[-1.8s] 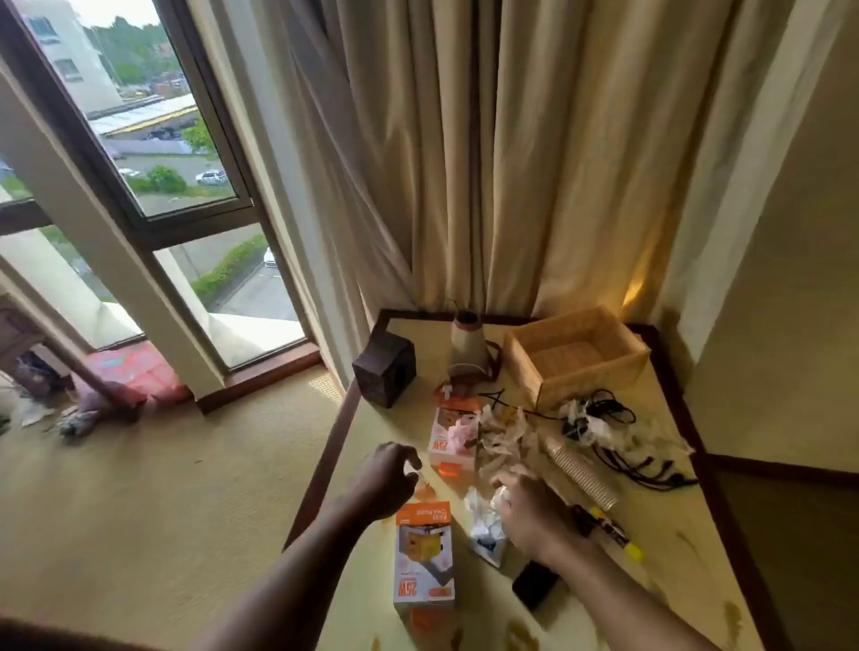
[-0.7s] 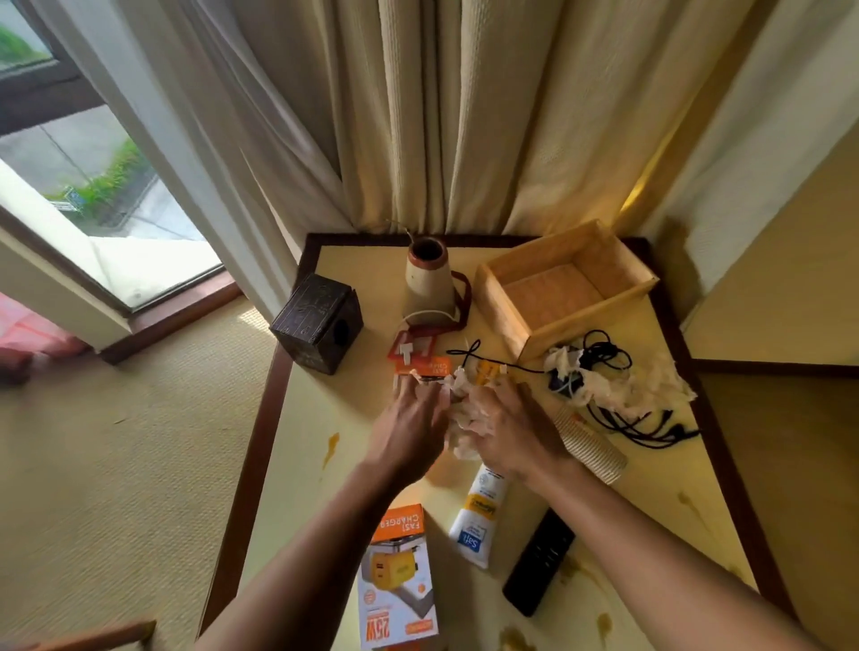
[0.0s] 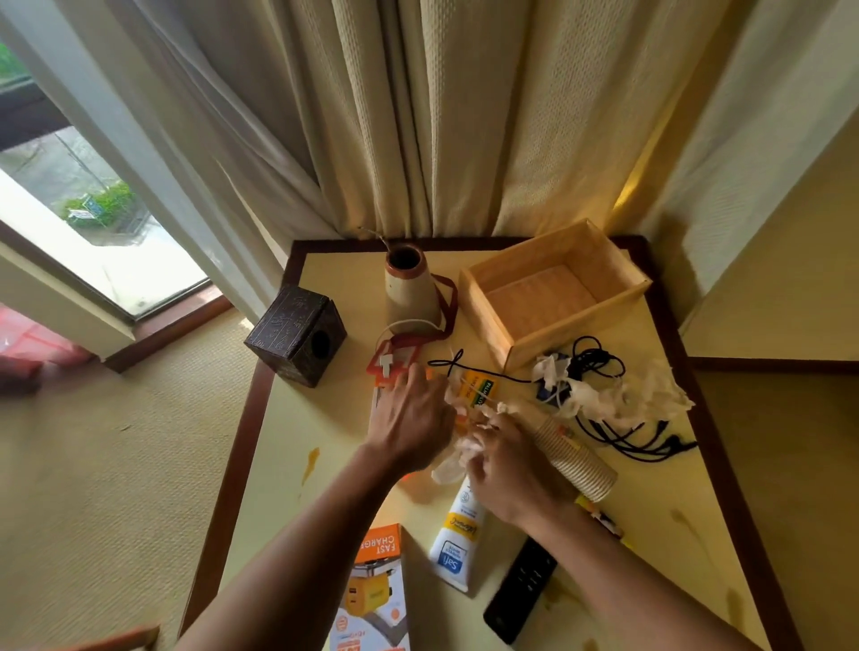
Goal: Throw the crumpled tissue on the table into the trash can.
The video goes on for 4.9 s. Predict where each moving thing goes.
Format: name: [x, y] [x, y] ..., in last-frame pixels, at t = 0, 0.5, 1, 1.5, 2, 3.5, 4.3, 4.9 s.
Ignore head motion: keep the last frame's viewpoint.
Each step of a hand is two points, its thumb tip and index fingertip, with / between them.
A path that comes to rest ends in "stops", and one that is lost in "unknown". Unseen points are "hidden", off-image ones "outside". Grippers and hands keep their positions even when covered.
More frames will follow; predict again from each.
crumpled white tissue wad: [460, 454] [461, 446] [462, 448] [630, 395] [648, 392] [611, 390] [602, 402] [806, 517]
crumpled pinkish tissue: [448, 396] [469, 389] [491, 382] [513, 375] [550, 368] hidden hidden [663, 436]
left hand: [447, 395]/[445, 383] [441, 404]/[446, 388] [428, 412]/[440, 401] [503, 382]/[526, 373] [602, 415]/[588, 381] [504, 431]/[501, 428] [551, 372]/[550, 361] [652, 462]/[683, 457]
right hand: [470, 451]/[467, 435] [466, 460]/[456, 425] [472, 429]/[459, 413] [615, 403]/[613, 382] [631, 395]/[641, 380] [610, 398]/[611, 391] [612, 403]/[607, 390] [814, 492]/[819, 478]

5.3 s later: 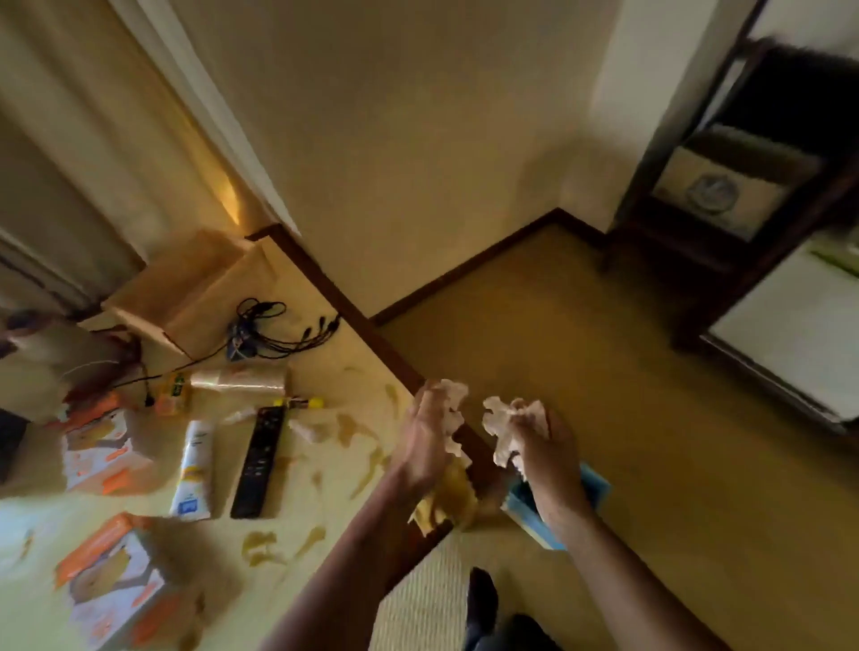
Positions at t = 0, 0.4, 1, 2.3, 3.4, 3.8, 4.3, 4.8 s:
crumpled white tissue wad: [511, 424] [625, 486] [572, 501] hidden hidden [570, 485] stops
crumpled pinkish tissue: [450, 409] [578, 467] [554, 490] hidden hidden hidden hidden hidden
small tissue scrap: [306, 431] [306, 431] [306, 431] [306, 431] [434, 373] [583, 451] [559, 490] hidden
left hand: [442, 382]/[465, 390] [574, 479]/[587, 471] [556, 487]/[551, 478] [291, 436]/[299, 419] [429, 374]/[431, 369] [581, 453]/[581, 451] [557, 497]/[561, 493] [569, 479]/[574, 476]
right hand: [511, 415]/[509, 419] [629, 487]/[625, 485] [575, 488]/[569, 484] [404, 394]/[400, 373] [481, 385]/[464, 368] [611, 451]/[598, 445] [592, 497]/[595, 470] [595, 479]/[593, 460]

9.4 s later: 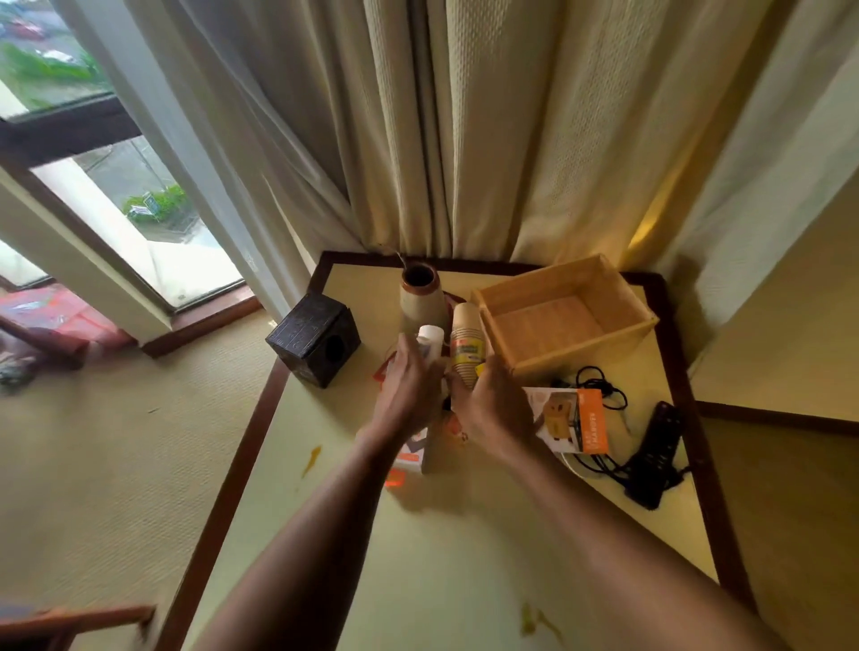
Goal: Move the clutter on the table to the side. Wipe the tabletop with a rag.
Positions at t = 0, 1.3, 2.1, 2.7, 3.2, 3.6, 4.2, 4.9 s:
orange and white charger box: [564, 420] [543, 420] [542, 428] stops
orange and white charger box: [409, 450] [415, 422] stops
black remote control: [654, 454] [654, 454] [641, 422] [631, 429] stops
stack of paper cups: [467, 342] [470, 368] stops
yellow-brown rag: outside outside outside outside [684, 556] outside outside outside
left hand: [441, 358]/[426, 349] [455, 435]/[413, 390] [482, 514]/[470, 468] outside outside stops
right hand: [447, 369]/[484, 360] [512, 453]/[534, 403] [616, 446]/[648, 424] outside [664, 585]/[683, 540] outside outside outside

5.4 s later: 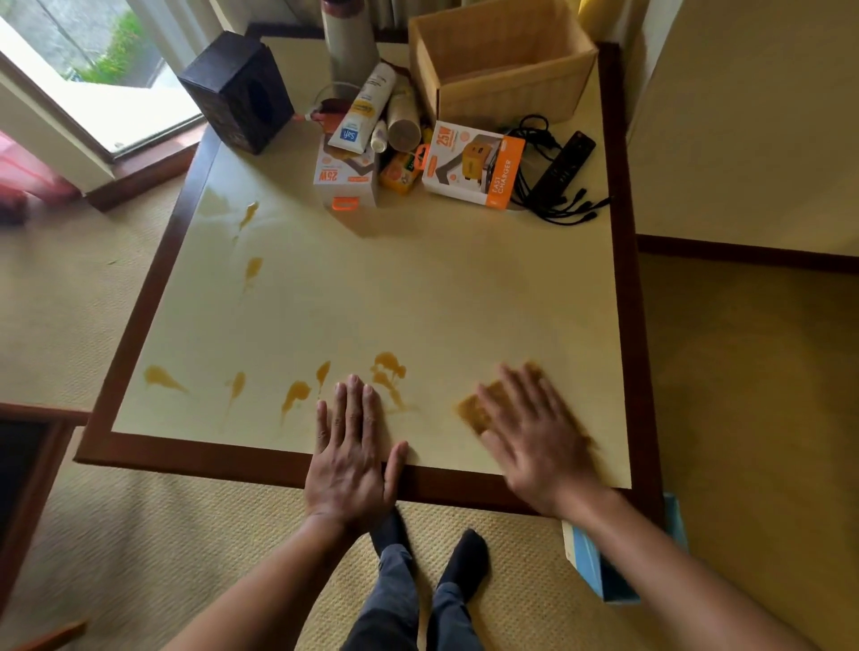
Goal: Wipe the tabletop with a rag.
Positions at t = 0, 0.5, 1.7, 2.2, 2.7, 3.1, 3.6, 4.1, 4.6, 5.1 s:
yellow-brown rag: [514, 412] [451, 383] [283, 367] [222, 344] [160, 361] [268, 259] [219, 242] [217, 235] [202, 266] [213, 232]
left hand: [399, 442]/[361, 390] [399, 443]/[363, 390] [115, 362]/[107, 336] [108, 351]/[134, 343] [116, 360]/[136, 356] [134, 297]/[159, 307] stops
right hand: [488, 430]/[485, 381] [424, 398]/[434, 351] [248, 360]/[291, 328] [188, 344]/[222, 305] [130, 384]/[142, 336] [237, 263]/[259, 229] [191, 250]/[218, 212] [191, 242]/[215, 208] [189, 294]/[188, 255] [196, 244]/[200, 208]

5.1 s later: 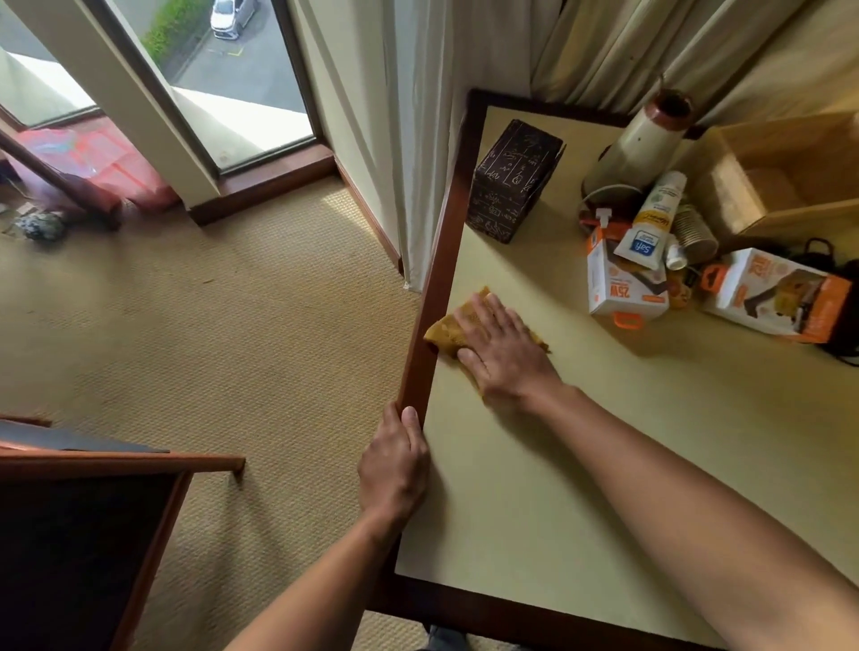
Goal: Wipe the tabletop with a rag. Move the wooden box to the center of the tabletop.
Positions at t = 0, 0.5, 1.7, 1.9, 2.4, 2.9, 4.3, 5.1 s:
yellow-brown rag: [481, 336] [567, 406] [530, 549] [678, 513] [676, 395] [707, 372] outside outside
left hand: [409, 409]/[400, 405] [410, 410]/[411, 419] [439, 433]/[401, 402] [567, 473]/[534, 423] [649, 498]/[620, 443] [655, 499]/[621, 442] [753, 570]/[724, 501] outside
right hand: [464, 349]/[462, 305] [543, 414]/[556, 371] [501, 583]/[497, 517] [638, 523]/[640, 469] [633, 400]/[642, 355] [658, 374]/[671, 334] [854, 620]/outside outside

